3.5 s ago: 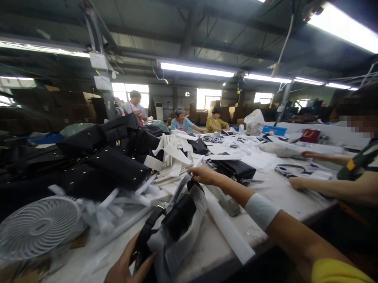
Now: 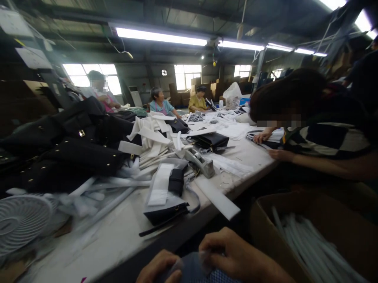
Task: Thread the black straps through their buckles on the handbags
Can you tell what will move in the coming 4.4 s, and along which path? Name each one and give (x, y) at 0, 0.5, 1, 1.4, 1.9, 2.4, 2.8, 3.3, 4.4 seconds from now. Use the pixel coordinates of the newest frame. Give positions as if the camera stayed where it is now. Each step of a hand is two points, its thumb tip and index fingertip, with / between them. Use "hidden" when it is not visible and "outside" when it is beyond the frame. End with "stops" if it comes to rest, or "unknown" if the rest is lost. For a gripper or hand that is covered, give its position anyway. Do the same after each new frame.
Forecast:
translucent plastic strap sleeve: (190, 265) (147, 257) (141, 270) (132, 263) outside (131, 276) (153, 248) (166, 225) (167, 218)
right hand: (203, 257)/(199, 262) (164, 232)/(162, 230) (147, 249)/(150, 254) (159, 226)/(160, 233) (161, 233)/(163, 242) (162, 233)/(161, 246) (173, 231)/(165, 237) (177, 221)/(172, 220) (176, 217)/(172, 220)

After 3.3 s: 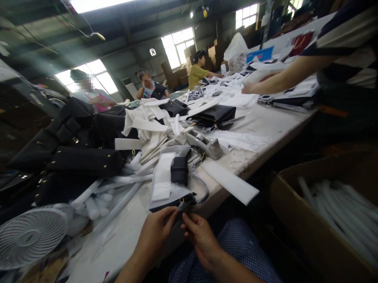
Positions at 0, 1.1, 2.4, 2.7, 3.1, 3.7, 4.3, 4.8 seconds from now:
translucent plastic strap sleeve: (172, 220) (172, 212) (174, 211) (172, 212) (176, 213) (182, 214) (177, 217) (181, 212)
left hand: (178, 212)/(182, 210) (175, 209)/(174, 207) (178, 208)/(179, 205) (177, 211)/(176, 205) (178, 211)/(179, 207) (180, 225)/(184, 217) (175, 210)/(176, 208) (176, 223)/(183, 214)

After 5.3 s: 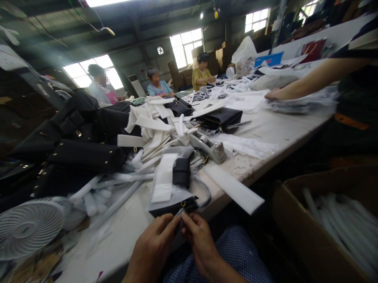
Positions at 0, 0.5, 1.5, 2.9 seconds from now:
translucent plastic strap sleeve: (178, 215) (159, 248) (174, 221) (164, 239)
left hand: (172, 230)/(179, 218) (146, 265)/(149, 251) (176, 216)/(179, 217) (156, 254)/(157, 238)

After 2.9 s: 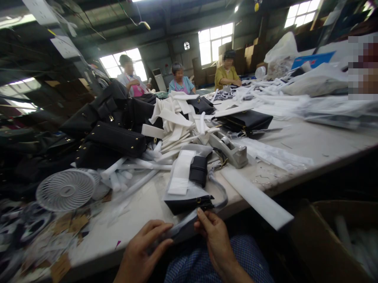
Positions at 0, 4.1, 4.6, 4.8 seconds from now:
right hand: (198, 210)/(198, 215) (193, 214)/(198, 224) unknown

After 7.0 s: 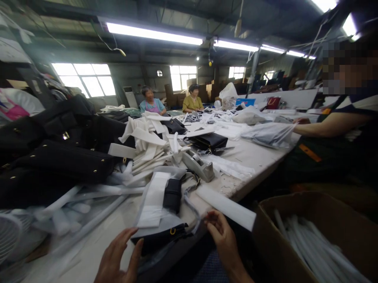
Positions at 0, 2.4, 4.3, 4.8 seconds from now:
black handbag with white protective wrap: (162, 209) hidden hidden (138, 214)
translucent plastic strap sleeve: (168, 250) hidden hidden (122, 171)

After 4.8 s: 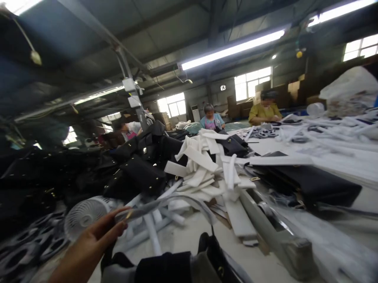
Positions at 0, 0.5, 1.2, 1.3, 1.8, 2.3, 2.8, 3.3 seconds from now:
black handbag with white protective wrap: (165, 271) outside outside outside outside outside outside outside
translucent plastic strap sleeve: (162, 202) (138, 228) (93, 237) (91, 241) (80, 248) (98, 246) (93, 241) (108, 233)
left hand: (125, 221)/(125, 209) (71, 228)/(107, 219) (79, 230)/(111, 221) (75, 237)/(107, 228) (65, 249)/(91, 238) (86, 250)/(103, 255) (77, 253)/(110, 236) (89, 253)/(112, 240)

